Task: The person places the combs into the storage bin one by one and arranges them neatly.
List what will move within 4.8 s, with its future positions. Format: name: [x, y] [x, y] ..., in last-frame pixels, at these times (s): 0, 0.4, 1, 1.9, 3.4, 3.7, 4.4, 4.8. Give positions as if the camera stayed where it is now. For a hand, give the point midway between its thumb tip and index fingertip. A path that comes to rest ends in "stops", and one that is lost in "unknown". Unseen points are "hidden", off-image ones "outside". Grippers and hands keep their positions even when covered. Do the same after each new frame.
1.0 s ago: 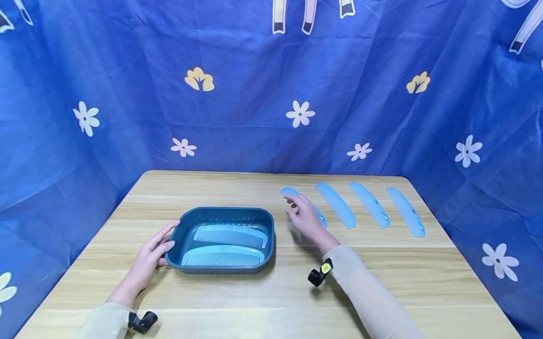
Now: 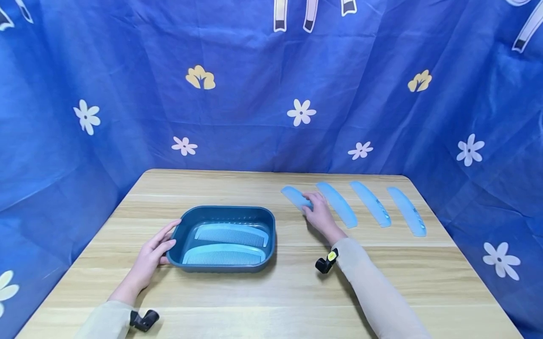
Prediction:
translucent blue comb: [305, 204] [305, 204] [304, 205] [303, 207] [288, 200] [279, 198] [254, 201] [240, 207]
right hand: [288, 201] [291, 201] [290, 202] [289, 201] [275, 192] [267, 191] [242, 194] [227, 202]

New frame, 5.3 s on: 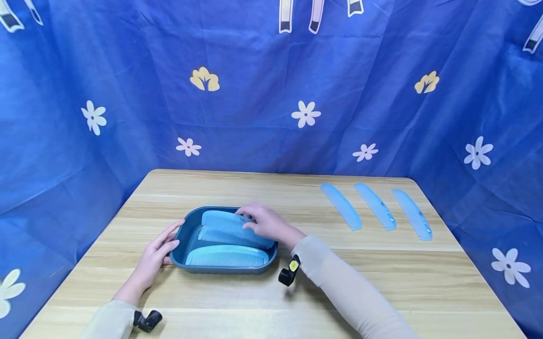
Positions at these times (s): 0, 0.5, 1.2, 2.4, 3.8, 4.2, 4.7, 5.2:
right hand: [223, 222] [223, 229] [237, 218] [267, 205] [313, 196] [322, 193] [326, 198] [327, 201]

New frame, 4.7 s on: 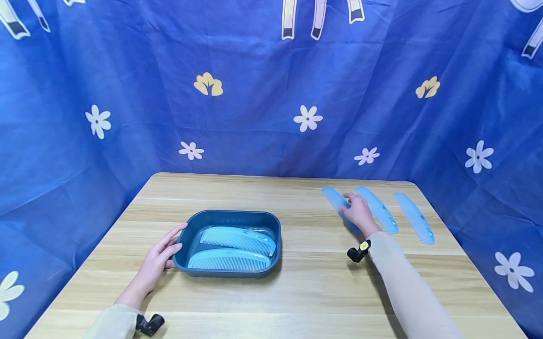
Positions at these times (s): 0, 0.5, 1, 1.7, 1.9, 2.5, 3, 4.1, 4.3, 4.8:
translucent blue comb: [344, 208] [344, 208] [342, 207] [335, 206] [333, 206] [322, 202] [313, 202] [282, 211] [274, 213] [259, 216]
right hand: [328, 201] [329, 204] [330, 200] [322, 197] [319, 197] [309, 193] [300, 193] [267, 204] [260, 205] [245, 208]

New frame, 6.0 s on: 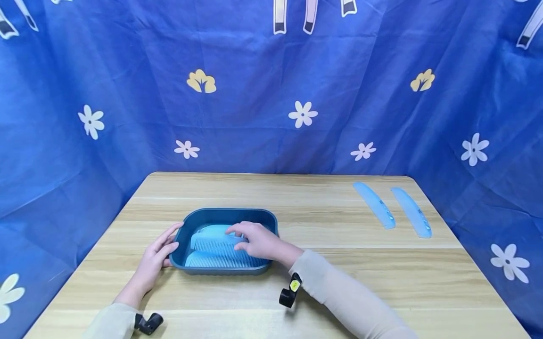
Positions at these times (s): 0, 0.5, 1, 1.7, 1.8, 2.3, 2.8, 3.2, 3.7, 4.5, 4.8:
right hand: [214, 242] [217, 246] [229, 237] [243, 225] [246, 223] [261, 219] [276, 216] [292, 210] [316, 205] [347, 197] [355, 195]

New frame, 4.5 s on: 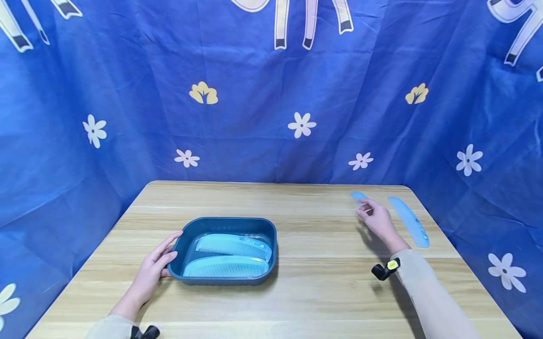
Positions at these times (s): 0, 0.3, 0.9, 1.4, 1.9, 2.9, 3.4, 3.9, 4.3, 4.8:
translucent blue comb: [372, 210] [372, 210] [373, 213] [372, 212] [371, 211] [366, 210] [358, 208] [348, 208] [338, 209] [326, 209]
right hand: [345, 206] [353, 204] [361, 207] [362, 212] [363, 213] [359, 203] [349, 201] [339, 201] [329, 202] [316, 203]

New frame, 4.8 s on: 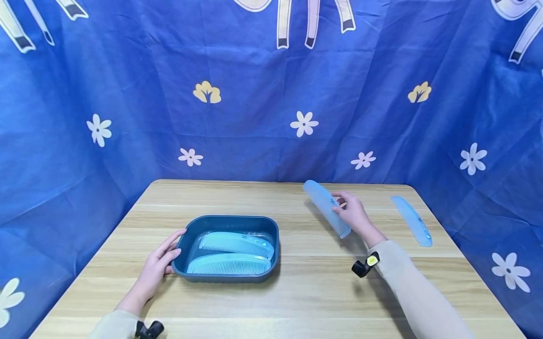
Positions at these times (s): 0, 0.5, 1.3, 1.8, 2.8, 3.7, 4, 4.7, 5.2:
translucent blue comb: [327, 207] [316, 209] [296, 212] [278, 215] [242, 222] [239, 239] stops
right hand: [318, 202] [305, 204] [286, 206] [268, 210] [234, 217] [228, 233] [231, 229] [242, 219] [258, 215]

